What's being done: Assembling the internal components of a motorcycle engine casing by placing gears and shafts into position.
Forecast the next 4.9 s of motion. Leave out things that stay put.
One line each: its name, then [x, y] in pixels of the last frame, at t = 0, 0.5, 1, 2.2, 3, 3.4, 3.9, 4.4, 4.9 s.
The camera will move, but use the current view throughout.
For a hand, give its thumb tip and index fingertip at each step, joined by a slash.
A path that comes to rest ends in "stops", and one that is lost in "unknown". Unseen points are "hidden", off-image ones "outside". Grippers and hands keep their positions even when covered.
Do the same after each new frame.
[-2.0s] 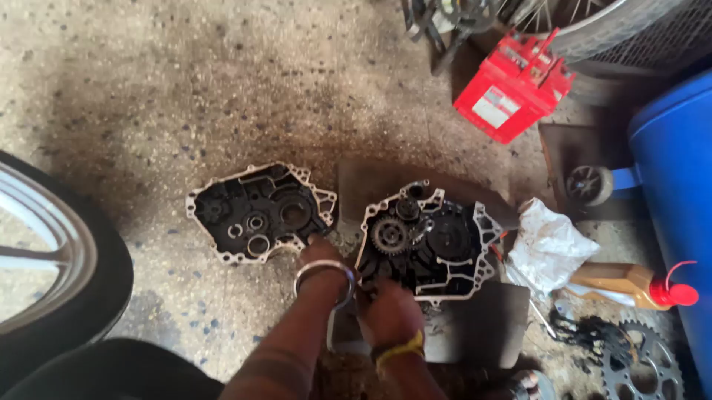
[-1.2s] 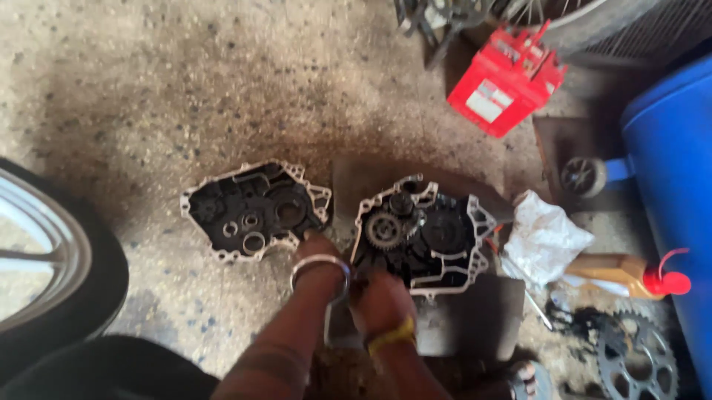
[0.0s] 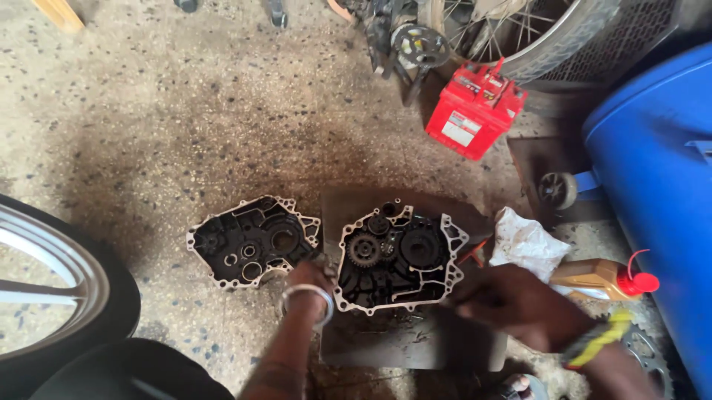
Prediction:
steel hacksaw blade: [447, 306] [525, 375] [542, 367] [541, 367] [544, 297] [546, 254] [519, 242] [500, 234] [449, 234]
left hand: [330, 274]/[326, 276] [347, 320]/[347, 298] [379, 337]/[373, 329] [401, 332]/[407, 327] [501, 357]/[492, 342] [370, 281]/[366, 277] [313, 227]/[327, 218] [375, 233]/[361, 241] [357, 251]/[334, 265]
right hand: [465, 316]/[457, 301] [537, 384]/[525, 368] [565, 380]/[551, 365] [565, 385]/[549, 368] [547, 392]/[530, 366] [576, 286]/[549, 254] [664, 252]/[650, 230] [500, 269]/[494, 256] [437, 272]/[432, 268]

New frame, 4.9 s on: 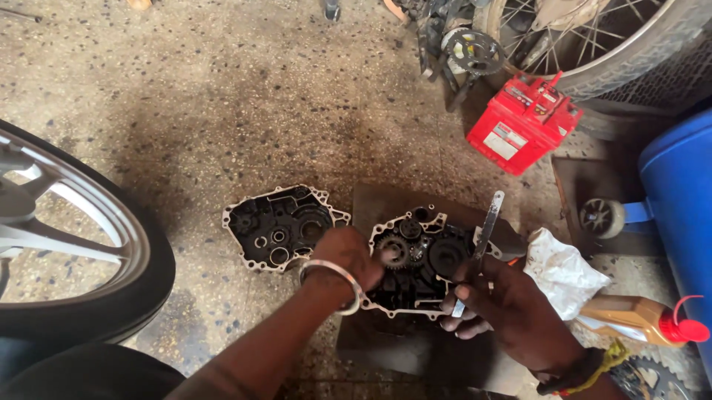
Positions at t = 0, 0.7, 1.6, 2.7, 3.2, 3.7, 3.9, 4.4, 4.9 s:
steel hacksaw blade: [479, 252] [501, 251] [390, 234] [387, 253] [382, 257] [382, 244] [379, 237] [379, 256] [376, 259]
left hand: [383, 256]/[358, 266] [355, 281]/[341, 279] [373, 303]/[366, 296] [376, 292]/[369, 290] [371, 296]/[366, 295] [368, 294]/[367, 292] [366, 295]/[366, 300] [369, 294]/[359, 300] [375, 297]/[352, 300]
right hand: [463, 289]/[457, 283] [489, 290]/[485, 278] [372, 258]/[372, 254] [370, 267]/[376, 261] [368, 268]/[372, 261] [369, 272]/[383, 254] [367, 280]/[370, 263] [367, 267]/[371, 258] [365, 273]/[368, 268]

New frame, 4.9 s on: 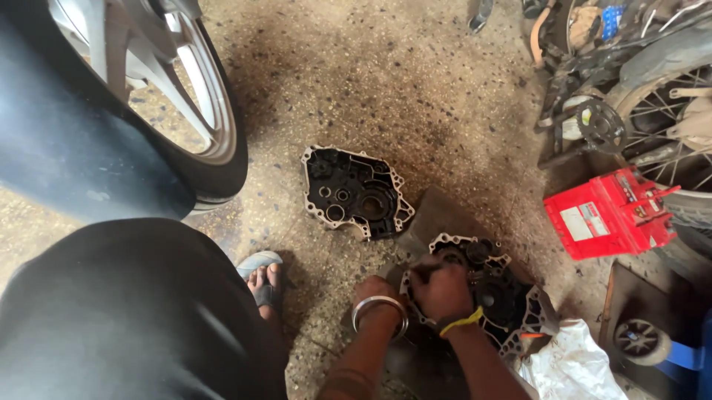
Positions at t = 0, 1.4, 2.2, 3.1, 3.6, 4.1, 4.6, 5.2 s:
steel hacksaw blade: [432, 264] [438, 261] [436, 264] [445, 258] [442, 258] [445, 256] [445, 254] [432, 263]

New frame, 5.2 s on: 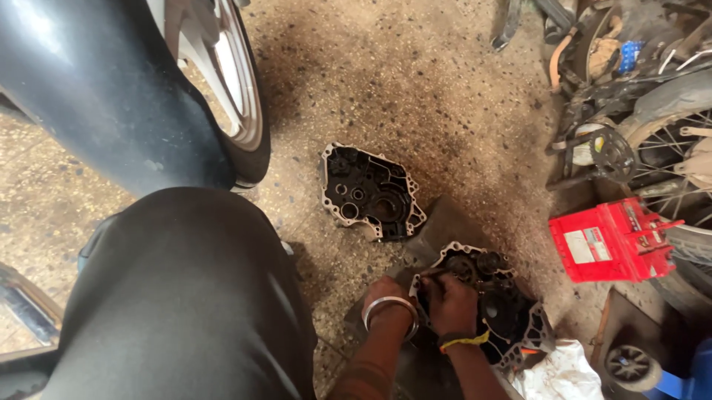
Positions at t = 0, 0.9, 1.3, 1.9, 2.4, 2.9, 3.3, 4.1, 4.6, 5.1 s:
steel hacksaw blade: [443, 271] [444, 277] [443, 277] [446, 276] [452, 265] [447, 289] [463, 283] [458, 263] [460, 261] [452, 261]

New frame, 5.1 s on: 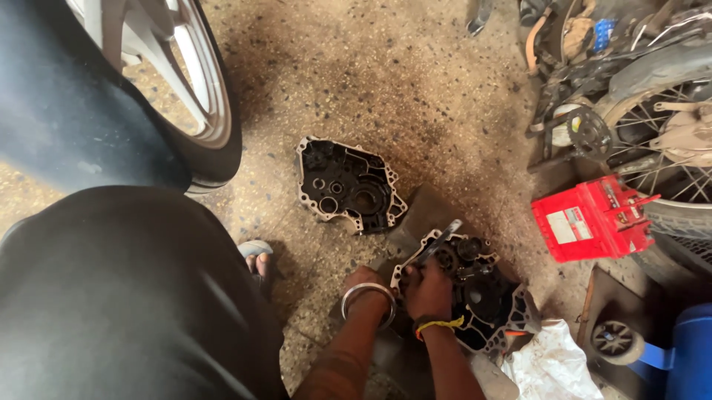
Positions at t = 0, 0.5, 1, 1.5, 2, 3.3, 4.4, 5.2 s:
steel hacksaw blade: [434, 246] [440, 245] [438, 249] [448, 265] [448, 267] [453, 274] [451, 275] [448, 266]

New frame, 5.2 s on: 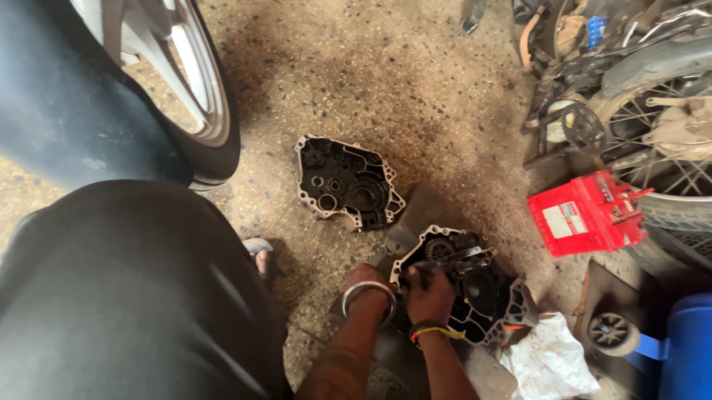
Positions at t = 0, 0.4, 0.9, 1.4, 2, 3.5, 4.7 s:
steel hacksaw blade: [447, 260] [448, 254] [445, 266] [447, 256] [443, 257] [424, 223] [414, 221]
left hand: [401, 284]/[379, 277] [399, 284]/[376, 277] [399, 285]/[376, 278] [386, 278]/[376, 275] [388, 282]/[373, 277] [396, 280]/[374, 272] [395, 279]/[371, 271]
right hand: [413, 269]/[418, 269] [412, 269]/[416, 268] [409, 272]/[410, 269] [413, 270]/[414, 267] [408, 267]/[412, 265] [404, 246]/[408, 237] [400, 248]/[399, 245]

